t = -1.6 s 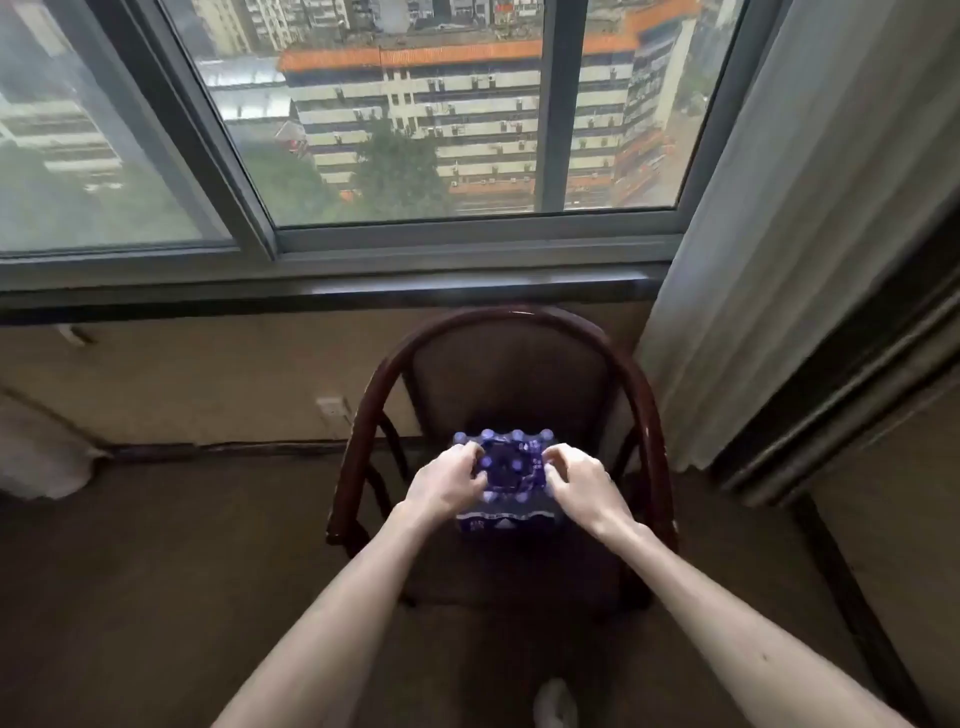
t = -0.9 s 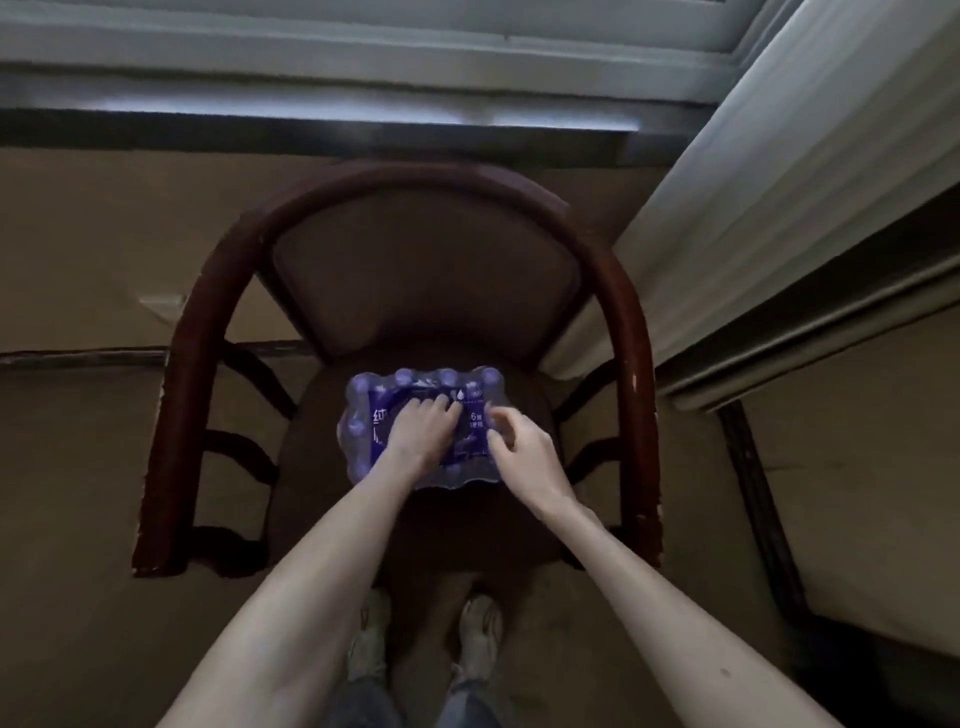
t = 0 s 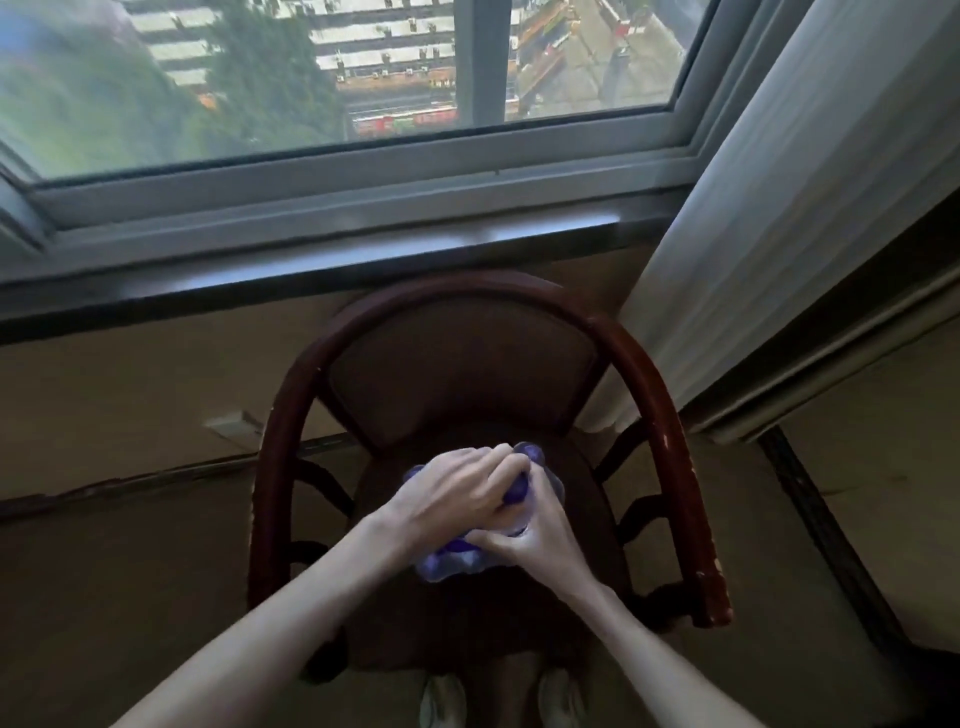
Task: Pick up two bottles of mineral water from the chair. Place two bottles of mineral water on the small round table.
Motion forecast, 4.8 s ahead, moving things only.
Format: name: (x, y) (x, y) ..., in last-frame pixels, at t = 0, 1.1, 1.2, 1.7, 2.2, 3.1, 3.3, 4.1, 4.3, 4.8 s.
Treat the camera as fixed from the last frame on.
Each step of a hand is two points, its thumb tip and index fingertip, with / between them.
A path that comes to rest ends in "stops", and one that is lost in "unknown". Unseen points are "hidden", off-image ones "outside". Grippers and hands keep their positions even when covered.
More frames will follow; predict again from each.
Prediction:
purple-capped water bottle: (510, 500) (593, 525) (590, 528) (567, 511) (600, 449) hidden hidden hidden hidden hidden
purple-capped water bottle: hidden hidden hidden (474, 497) (450, 507) hidden hidden hidden hidden hidden
left hand: (531, 497)/(516, 470) (465, 524)/(462, 493) (463, 517)/(461, 504) (481, 488)/(464, 461) (390, 396)/(412, 385) unknown
right hand: (467, 535)/(501, 466) (555, 535)/(589, 497) (552, 537)/(585, 500) (529, 521)/(568, 490) (544, 467)/(595, 384) unknown

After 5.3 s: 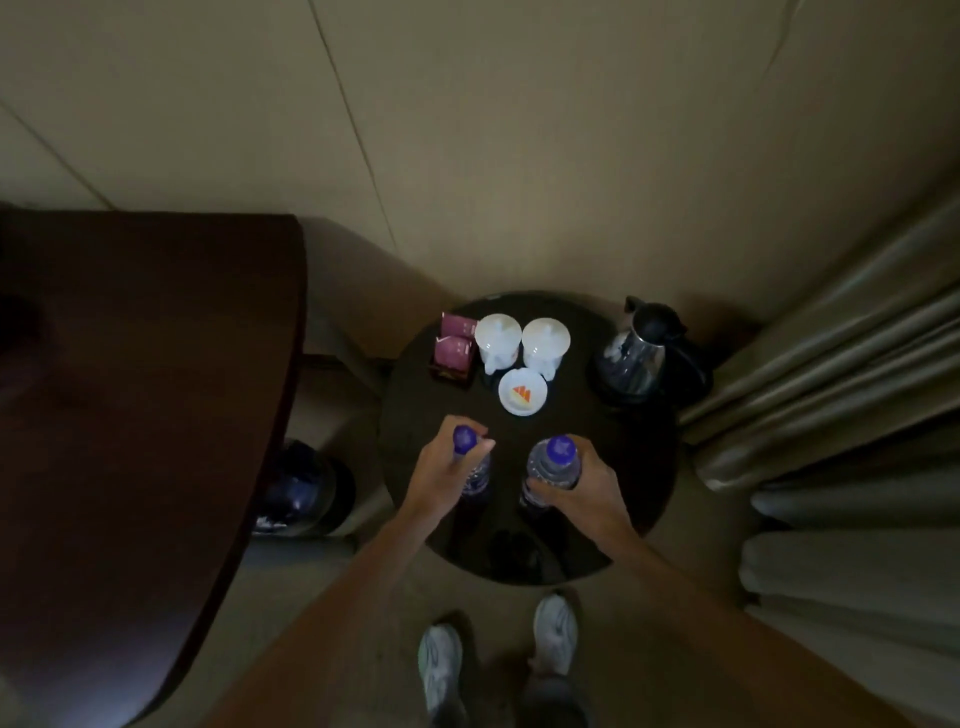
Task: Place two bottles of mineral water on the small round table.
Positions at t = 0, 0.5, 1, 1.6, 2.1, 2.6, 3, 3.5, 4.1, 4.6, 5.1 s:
purple-capped water bottle: (549, 471) (520, 454) (516, 451) (518, 457) (514, 459) (512, 459) (513, 461) (513, 461) (510, 449) (517, 386) (517, 224)
purple-capped water bottle: (471, 462) (462, 445) (458, 451) (472, 449) (469, 453) (467, 452) (467, 451) (467, 452) (468, 442) (471, 362) (468, 212)
left hand: (492, 440)/(485, 432) (487, 461)/(482, 425) (470, 460)/(480, 424) (493, 457)/(484, 417) (483, 464)/(484, 423) (482, 460)/(482, 419) (479, 460)/(484, 420) (492, 455)/(482, 415) (483, 461)/(484, 422) (484, 378)/(484, 337) (485, 220)/(477, 184)
right hand: (531, 491)/(558, 443) (511, 483)/(519, 426) (519, 450)/(524, 423) (509, 453)/(525, 426) (493, 458)/(526, 411) (504, 461)/(512, 434) (503, 465)/(512, 423) (493, 452)/(538, 427) (496, 470)/(505, 425) (497, 381)/(508, 358) (492, 219)/(509, 201)

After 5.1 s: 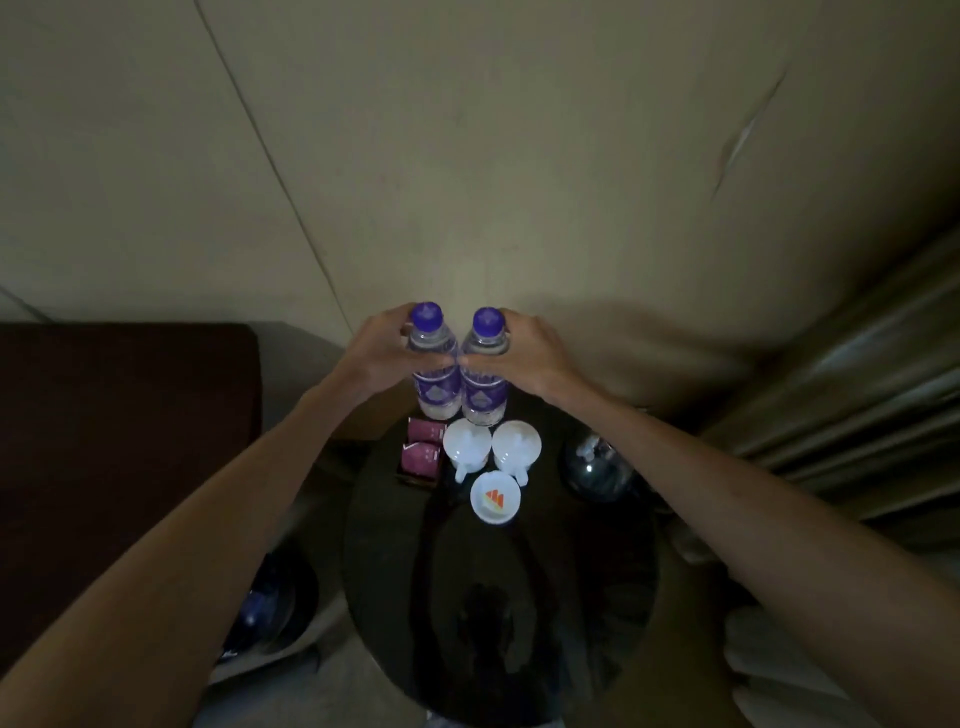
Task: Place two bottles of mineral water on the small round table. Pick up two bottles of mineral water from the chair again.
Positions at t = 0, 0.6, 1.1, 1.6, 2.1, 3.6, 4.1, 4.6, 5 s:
purple-capped water bottle: (485, 371) (473, 371) (470, 381) (473, 383) (464, 372) hidden hidden hidden hidden
left hand: (451, 361)/(442, 321) (451, 375)/(448, 349) (443, 392)/(441, 371) (449, 397)/(445, 371) (449, 312)/(452, 298) unknown
right hand: (459, 363)/(475, 341) (464, 377)/(470, 365) (462, 387)/(470, 374) (463, 393)/(471, 374) (478, 343)/(500, 316) unknown

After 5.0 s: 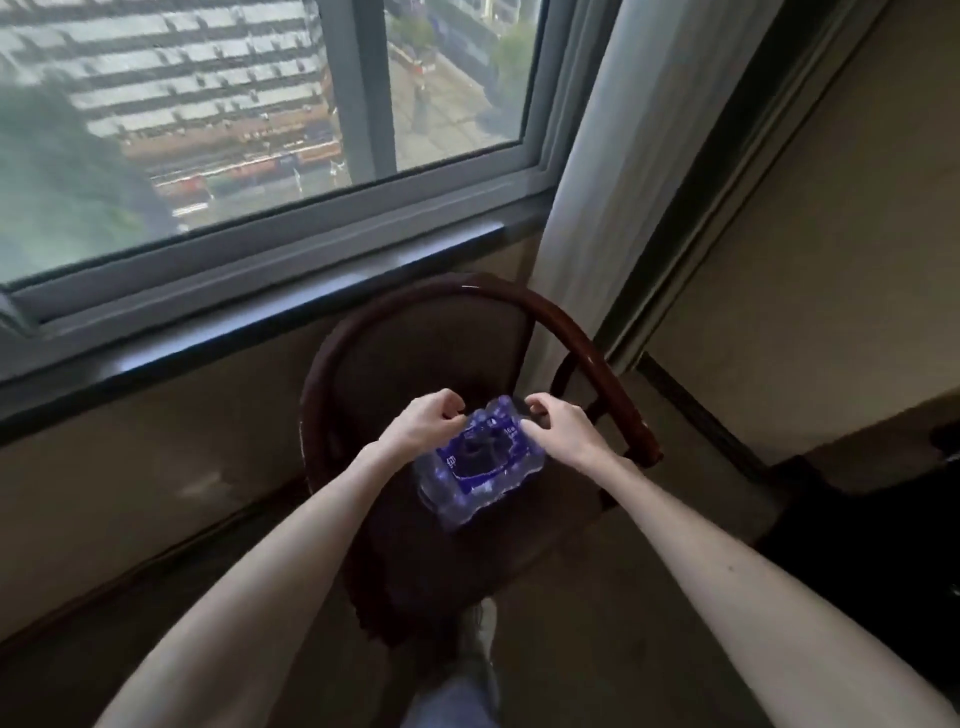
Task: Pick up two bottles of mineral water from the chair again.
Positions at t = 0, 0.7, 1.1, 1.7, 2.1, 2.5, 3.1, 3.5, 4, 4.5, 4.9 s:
purple-capped water bottle: hidden hidden hidden hidden (500, 428) (510, 412) (530, 399) (526, 401) stops
left hand: (461, 420)/(460, 408) (499, 437)/(495, 433) (495, 443)/(491, 445) (492, 443)/(489, 440) (512, 429)/(495, 415) (521, 413)/(503, 391) (481, 450)/(467, 449) (472, 446)/(471, 451) (479, 453)/(475, 451) (486, 443)/(487, 448) (499, 447)/(493, 442)
right hand: (520, 423)/(525, 404) (515, 396)/(505, 385) (525, 411)/(514, 405) (521, 427)/(510, 420) (504, 455)/(498, 416) (496, 437)/(496, 400) (517, 416)/(519, 383) (513, 417)/(517, 386) (513, 416)/(517, 384) (514, 416)/(519, 387) (507, 411)/(515, 380)

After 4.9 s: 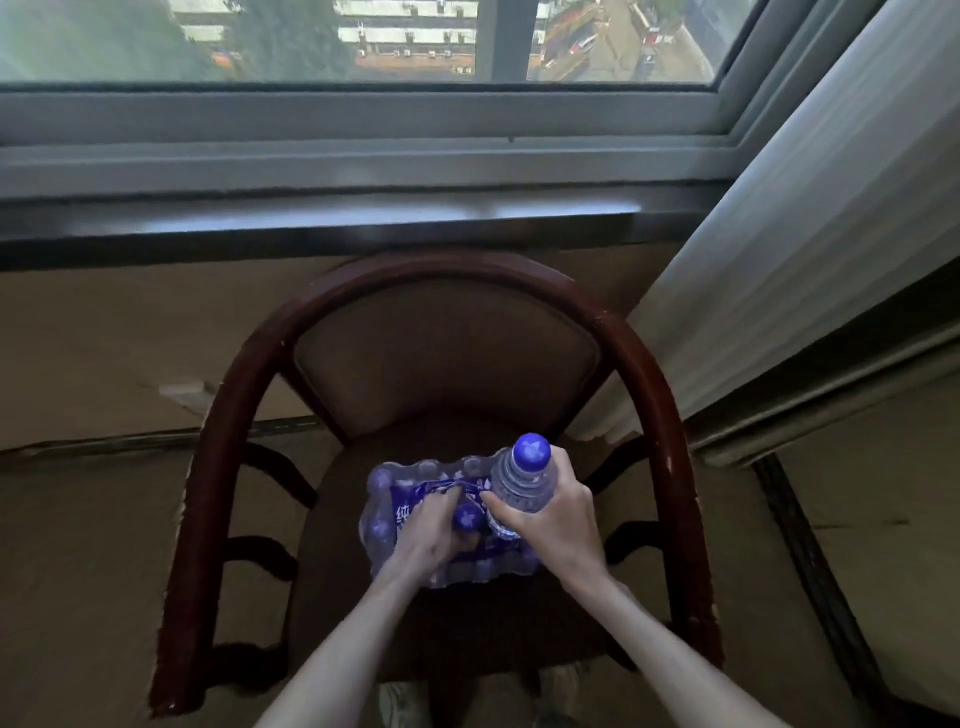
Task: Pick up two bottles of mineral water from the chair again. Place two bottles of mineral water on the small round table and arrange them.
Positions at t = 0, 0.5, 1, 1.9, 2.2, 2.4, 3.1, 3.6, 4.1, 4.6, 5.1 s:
purple-capped water bottle: (519, 485) (537, 410) outside hidden hidden hidden hidden hidden hidden hidden hidden
purple-capped water bottle: (466, 521) (416, 438) hidden hidden hidden hidden hidden hidden hidden hidden hidden
left hand: (472, 525)/(470, 511) (437, 426)/(385, 397) unknown
right hand: (480, 499)/(519, 454) (487, 430)/(540, 345) unknown

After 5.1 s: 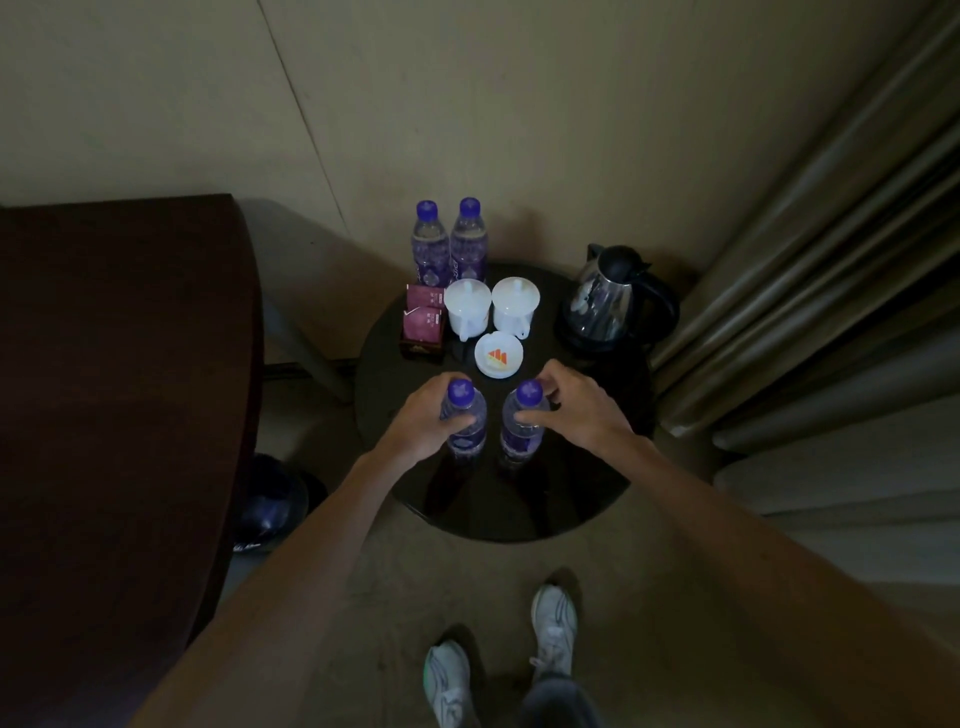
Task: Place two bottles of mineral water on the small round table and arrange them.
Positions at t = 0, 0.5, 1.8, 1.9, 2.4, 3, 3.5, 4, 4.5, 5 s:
purple-capped water bottle: (522, 420) (521, 424) (505, 420) (506, 419) (506, 418) (517, 393) (571, 199) (580, 131) (565, 216) (548, 233)
purple-capped water bottle: (465, 419) (465, 418) (463, 416) (462, 414) (464, 414) (469, 393) (511, 189) (533, 113) (527, 207) (512, 234)
left hand: (474, 417)/(469, 382) (471, 411)/(472, 382) (470, 413)/(467, 383) (471, 412)/(467, 383) (479, 430)/(474, 384) (485, 406)/(481, 366) (533, 190)/(523, 143) (551, 113)/(543, 86) (539, 212)/(529, 191) (522, 236)/(513, 213)
right hand: (518, 416)/(534, 388) (521, 427)/(522, 387) (509, 420)/(501, 389) (510, 418)/(501, 388) (504, 424)/(505, 389) (504, 397)/(508, 365) (551, 190)/(557, 164) (561, 120)/(582, 111) (557, 213)/(563, 208) (546, 235)/(545, 219)

